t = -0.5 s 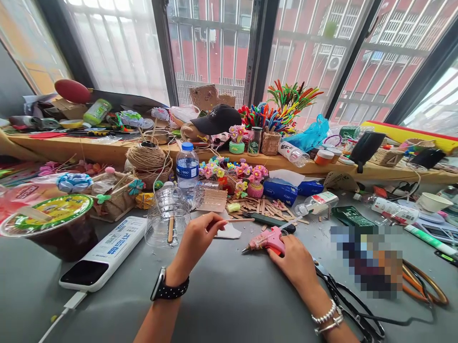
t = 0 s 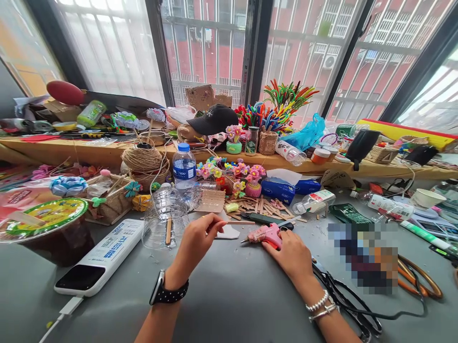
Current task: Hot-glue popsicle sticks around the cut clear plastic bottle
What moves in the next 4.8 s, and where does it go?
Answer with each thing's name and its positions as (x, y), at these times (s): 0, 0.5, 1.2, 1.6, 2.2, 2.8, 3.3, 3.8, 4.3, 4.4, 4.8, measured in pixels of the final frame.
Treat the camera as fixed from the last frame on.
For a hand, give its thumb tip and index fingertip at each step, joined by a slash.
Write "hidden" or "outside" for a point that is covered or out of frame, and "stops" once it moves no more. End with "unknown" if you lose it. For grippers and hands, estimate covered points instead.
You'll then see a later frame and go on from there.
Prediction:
wooden popsicle stick: (239, 222) (238, 230) (233, 223) (248, 215) (271, 202) (274, 198) (278, 189) (276, 186) (271, 188) (268, 188) (279, 183)
cut clear bottle covered with popsicle sticks: (210, 201) (210, 201) (210, 201) (210, 201) (213, 201) (215, 200) (219, 203) (243, 227) (243, 216) (242, 218) (245, 222)
left hand: (224, 222)/(223, 229) (234, 229)/(231, 234) (229, 230)/(229, 237) (231, 234)/(234, 244) (211, 210)/(209, 180) (213, 207)/(213, 184) (217, 213)/(218, 186) (227, 225)/(232, 203) (225, 209)/(241, 208) (224, 212)/(241, 212) (231, 223)/(242, 215)
right hand: (268, 241)/(277, 239) (239, 232)/(240, 230) (239, 226)/(236, 232) (240, 225)/(238, 234) (269, 202)/(271, 208) (276, 197)/(279, 201) (298, 188)/(302, 193) (293, 187)/(289, 197) (285, 191)/(283, 200) (285, 191)/(283, 200) (294, 188)/(293, 198)

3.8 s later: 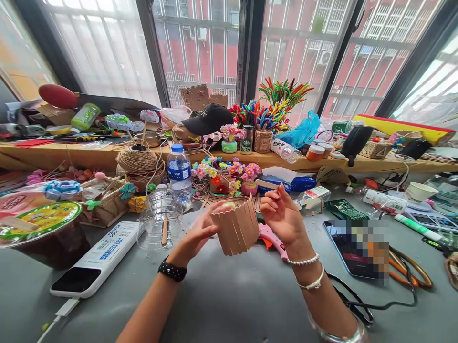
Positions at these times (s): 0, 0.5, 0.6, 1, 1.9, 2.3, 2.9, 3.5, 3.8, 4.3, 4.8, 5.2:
wooden popsicle stick: (268, 185) (262, 186) (260, 187) (270, 181) (262, 187) (258, 190) (253, 196) (242, 217) stops
cut clear bottle covered with popsicle sticks: (236, 226) (237, 215) (236, 217) (239, 221) (239, 213) (237, 212) stops
left hand: (220, 224)/(226, 203) (219, 209)/(236, 207) (218, 211)/(235, 211) (224, 222)/(236, 214) (222, 218)/(233, 207) (211, 210)/(230, 207) (224, 219)/(223, 204) (221, 217)/(218, 203) stops
right hand: (284, 185)/(280, 194) (276, 189)/(274, 198) (276, 189)/(274, 198) (284, 185)/(284, 196) (280, 188)/(280, 196) (273, 191)/(274, 198) (268, 193)/(270, 200) (256, 204)/(263, 211) (254, 204)/(261, 211) stops

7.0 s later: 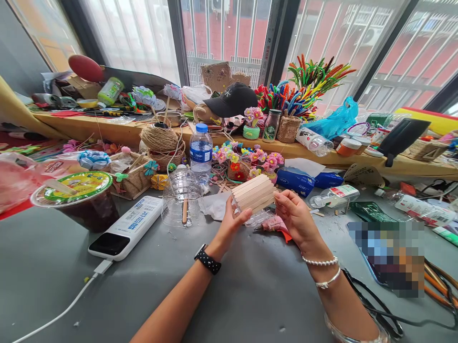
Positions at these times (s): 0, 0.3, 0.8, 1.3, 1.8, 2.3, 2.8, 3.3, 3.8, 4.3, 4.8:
left hand: (250, 209)/(239, 190) (250, 209)/(238, 191) (250, 209)/(238, 191) (249, 208)/(231, 189) (250, 209)/(232, 191) (251, 209)/(234, 192) (246, 206)/(237, 194) (249, 208)/(232, 192) (250, 212)/(231, 193) (251, 210)/(231, 194) (258, 225)/(226, 193)
right hand: (276, 195)/(283, 203) (276, 195)/(283, 203) (276, 194)/(282, 202) (266, 203)/(270, 206) (262, 204)/(266, 207) (265, 202)/(272, 180) (268, 198)/(276, 176) (265, 199)/(274, 177) (263, 200)/(271, 179) (262, 201)/(271, 179) (277, 203)/(274, 196)

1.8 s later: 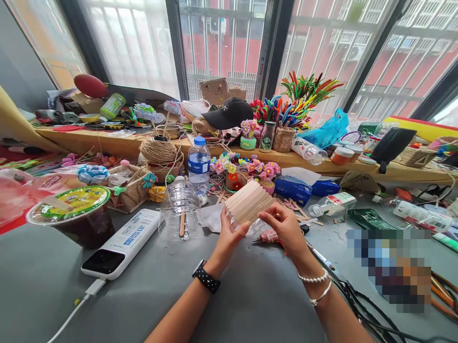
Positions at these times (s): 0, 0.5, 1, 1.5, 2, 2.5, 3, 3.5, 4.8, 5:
cut clear bottle covered with popsicle sticks: (249, 206) (249, 206) (252, 205) (250, 204) (248, 205) (248, 205) (250, 207) (257, 211) stops
left hand: (248, 221)/(231, 202) (249, 221)/(232, 203) (245, 218)/(235, 205) (248, 220)/(230, 204) (249, 224)/(229, 205) (249, 222)/(229, 205) (257, 237)/(224, 204) (260, 243)/(228, 203) (255, 232)/(236, 202) (256, 232)/(237, 202)
right hand: (261, 215)/(265, 219) (263, 213)/(269, 191) (266, 210)/(273, 187) (263, 210)/(272, 188) (261, 212)/(269, 190) (260, 213)/(268, 190) (275, 214)/(272, 207) (277, 225)/(272, 221) (271, 227)/(265, 218) (268, 223)/(263, 219)

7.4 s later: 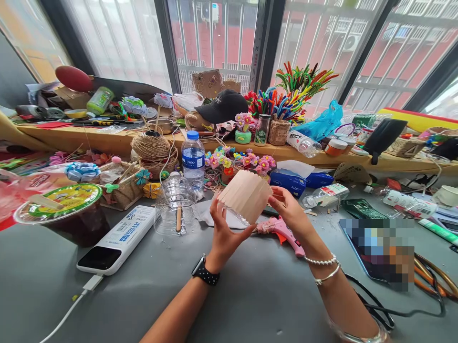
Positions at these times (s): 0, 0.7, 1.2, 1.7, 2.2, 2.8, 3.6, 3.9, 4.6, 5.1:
cut clear bottle covered with popsicle sticks: (245, 197) (255, 206) (270, 211) (272, 214) (273, 214) (280, 221) (245, 199) (233, 189) (224, 187) (221, 186)
left hand: (254, 225)/(221, 197) (239, 215)/(234, 196) (266, 246)/(243, 200) (269, 250)/(243, 204) (270, 252)/(243, 205) (272, 259)/(246, 215) (235, 217)/(224, 194) (212, 201)/(226, 194) (209, 200)/(228, 198) (205, 200)/(226, 198)
right hand: (268, 199)/(266, 189) (273, 192)/(262, 189) (309, 193)/(267, 182) (305, 188)/(266, 184) (305, 189)/(269, 185) (315, 190)/(270, 187) (294, 190)/(262, 179) (281, 190)/(254, 185) (269, 197)/(273, 195) (263, 199)/(266, 193)

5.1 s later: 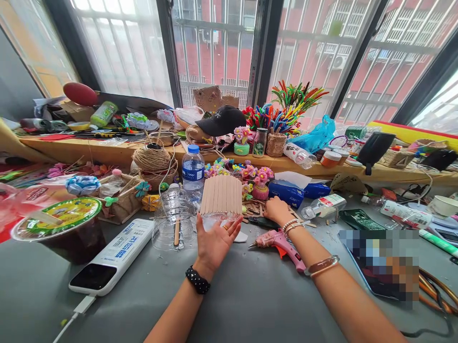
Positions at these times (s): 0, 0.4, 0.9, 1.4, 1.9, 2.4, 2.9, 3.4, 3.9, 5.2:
cut clear bottle covered with popsicle sticks: (221, 199) (219, 199) (224, 199) (234, 209) (240, 211) (236, 209) (242, 210) (242, 211) (230, 210) (227, 208)
wooden popsicle stick: hidden hidden (273, 198) (262, 225) (250, 214) (260, 216) (254, 219) (252, 218) (256, 214) hidden
left hand: (204, 213)/(226, 211) (203, 214)/(225, 211) (207, 213)/(229, 210) (221, 214)/(244, 214) (219, 215)/(235, 208) (226, 216)/(237, 210) (228, 216)/(241, 212) (231, 220)/(241, 212) (237, 223)/(232, 210) (230, 217)/(235, 212)
right hand: (263, 211)/(265, 205) (268, 204)/(270, 202) (289, 197)/(283, 198) (271, 210)/(269, 213) (264, 202)/(260, 202) (269, 199)/(263, 201) (264, 200)/(260, 197) (260, 203)/(258, 204) (267, 199)/(265, 200) (279, 211)/(277, 211)

